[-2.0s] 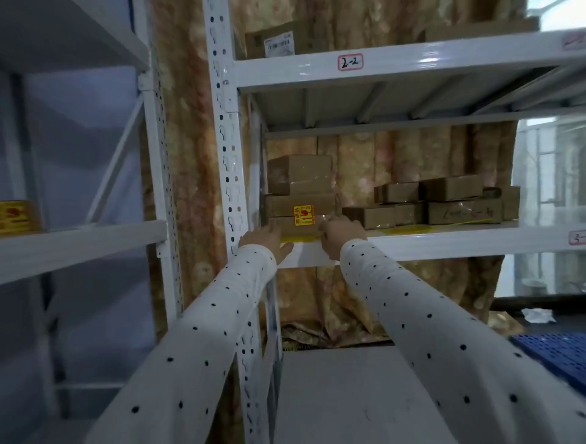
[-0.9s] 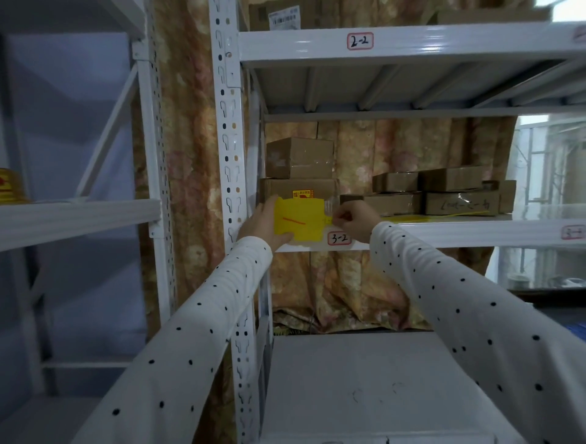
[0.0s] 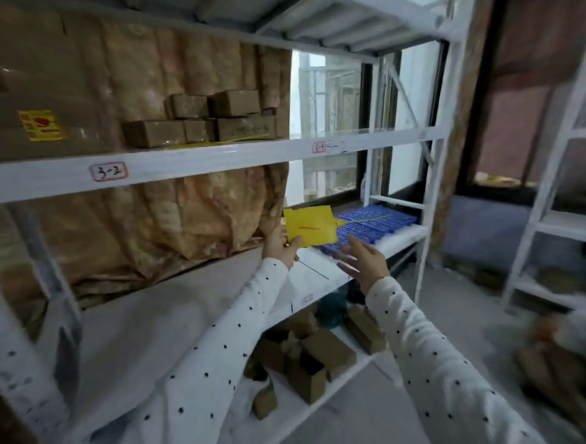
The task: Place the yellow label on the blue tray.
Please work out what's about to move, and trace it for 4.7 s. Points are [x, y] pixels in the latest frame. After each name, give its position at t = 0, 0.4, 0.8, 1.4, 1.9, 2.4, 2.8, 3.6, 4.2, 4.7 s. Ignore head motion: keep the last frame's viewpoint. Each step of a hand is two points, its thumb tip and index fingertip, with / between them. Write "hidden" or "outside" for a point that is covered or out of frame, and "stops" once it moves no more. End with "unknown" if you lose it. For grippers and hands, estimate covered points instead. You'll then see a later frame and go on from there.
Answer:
yellow label tag marked 1: [310, 225] [390, 267] [413, 264] [398, 242] [373, 235] [347, 243] [339, 247] [337, 255] [338, 250] [338, 250]
left hand: [298, 240]/[293, 232] [376, 276]/[366, 259] [403, 271]/[387, 247] [392, 252]/[380, 233] [373, 243]/[361, 228] [355, 247]/[335, 238] [347, 249]/[328, 239] [346, 254]/[326, 248] [363, 250]/[352, 249] [400, 227]/[393, 224]
right hand: [346, 238]/[344, 243] [437, 274]/[437, 273] [454, 265]/[460, 265] [428, 237]/[428, 237] [407, 227]/[404, 227] [382, 222]/[383, 222] [373, 227]/[377, 227] [373, 234]/[374, 235] [393, 235]/[390, 232] [421, 215]/[413, 206]

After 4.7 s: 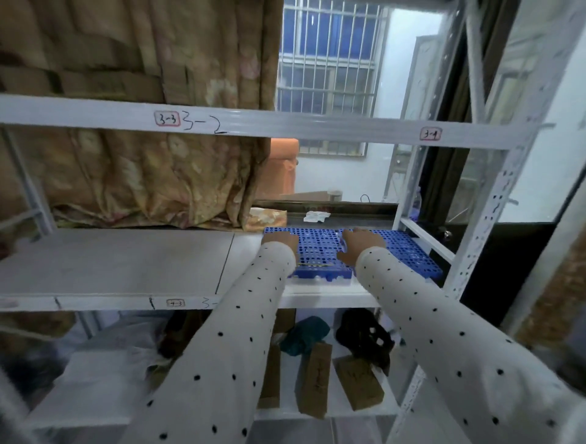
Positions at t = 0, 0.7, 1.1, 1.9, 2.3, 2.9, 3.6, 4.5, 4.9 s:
yellow label tag marked 2: hidden hidden hidden [12, 87] [12, 87] [13, 87] [2, 76] [219, 248] [281, 281]
left hand: [288, 256]/[289, 248] [231, 286]/[218, 272] outside outside outside outside outside [197, 265]/[234, 210] [260, 297]/[295, 243]
right hand: [336, 251]/[344, 233] [325, 254]/[329, 245] [145, 245]/[163, 232] [15, 100]/[34, 98] [29, 69]/[35, 81] [45, 84]/[52, 95] [25, 74]/[35, 70] [242, 268]/[252, 265] [319, 308]/[325, 300]

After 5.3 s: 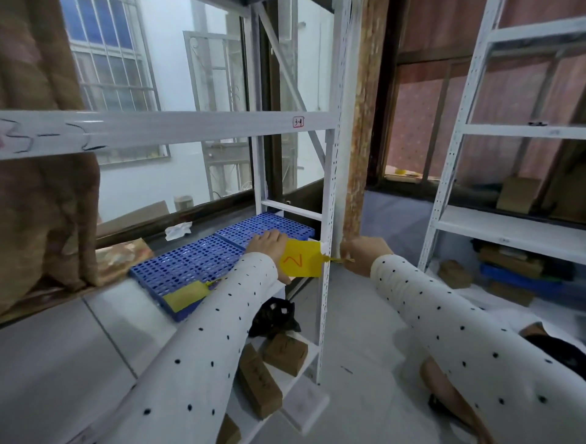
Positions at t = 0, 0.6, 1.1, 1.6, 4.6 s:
yellow label tag marked 2: [301, 259] [293, 231] [286, 224] [270, 239] hidden
left hand: [291, 278]/[285, 232] [289, 246]/[280, 215] [287, 236]/[270, 213] [274, 249]/[252, 234] unknown
right hand: [343, 255]/[342, 252] [322, 222]/[322, 224] [308, 212]/[306, 214] [291, 228]/[290, 231] [34, 222]/[29, 198]

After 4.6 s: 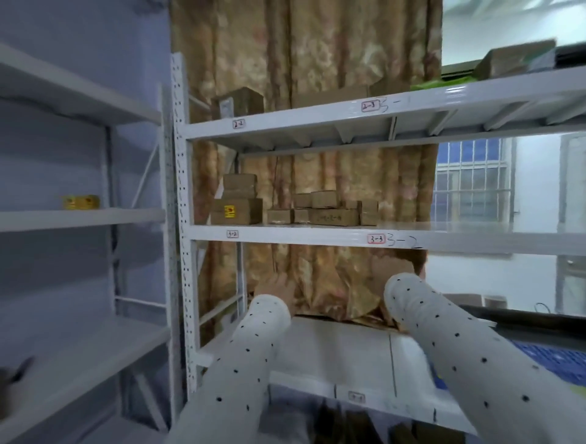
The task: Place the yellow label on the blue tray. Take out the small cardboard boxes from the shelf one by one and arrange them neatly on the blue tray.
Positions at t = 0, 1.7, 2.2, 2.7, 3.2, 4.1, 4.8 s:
small cardboard box marked 4-2: [280, 216] [280, 216] [280, 216] [272, 200] [271, 195] [268, 187] [269, 192]
left hand: [295, 296]/[291, 274] [269, 202]/[265, 206] unknown
right hand: [366, 269]/[368, 262] [276, 200]/[284, 201] [277, 202]/[286, 208] [271, 201]/[281, 202] [279, 202]/[278, 203] [266, 194]/[275, 195] [277, 205]/[278, 199]

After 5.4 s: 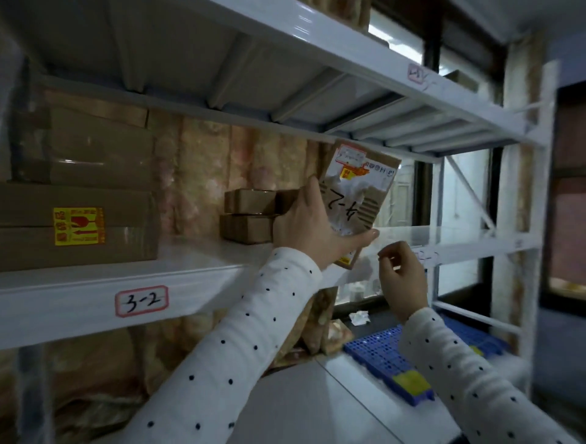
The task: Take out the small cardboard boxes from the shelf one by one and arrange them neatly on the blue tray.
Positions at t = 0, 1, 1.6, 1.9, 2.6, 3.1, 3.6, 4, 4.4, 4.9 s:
small cardboard box marked 4-2: [353, 201] [482, 413] [486, 385] [467, 355] [426, 331] [392, 340] [384, 341] [385, 338] [387, 342] [389, 348]
left hand: [376, 231]/[318, 172] outside/[445, 392] [512, 405]/[452, 370] [490, 367]/[441, 348] [437, 337]/[402, 329] [399, 342]/[370, 340] [390, 342]/[363, 343] [386, 336]/[360, 335] [395, 322]/[383, 315] [444, 333]/[424, 325]
right hand: [384, 258]/[379, 257] outside [540, 429]/[545, 422] [518, 392]/[524, 392] [449, 340]/[454, 341] [407, 341]/[413, 342] [400, 338]/[398, 339] [403, 336]/[402, 338] [413, 328]/[414, 332] [461, 330]/[452, 324]

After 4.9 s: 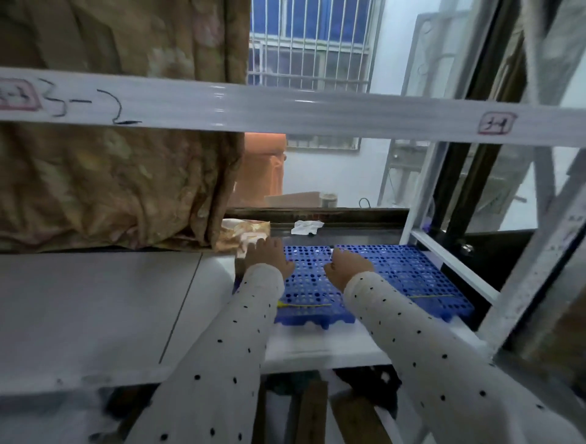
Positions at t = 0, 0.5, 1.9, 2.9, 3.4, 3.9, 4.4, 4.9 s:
left hand: [291, 257]/[276, 240] [312, 338]/[283, 294] unknown
right hand: [328, 260]/[336, 251] [388, 334]/[391, 305] outside outside outside outside outside outside

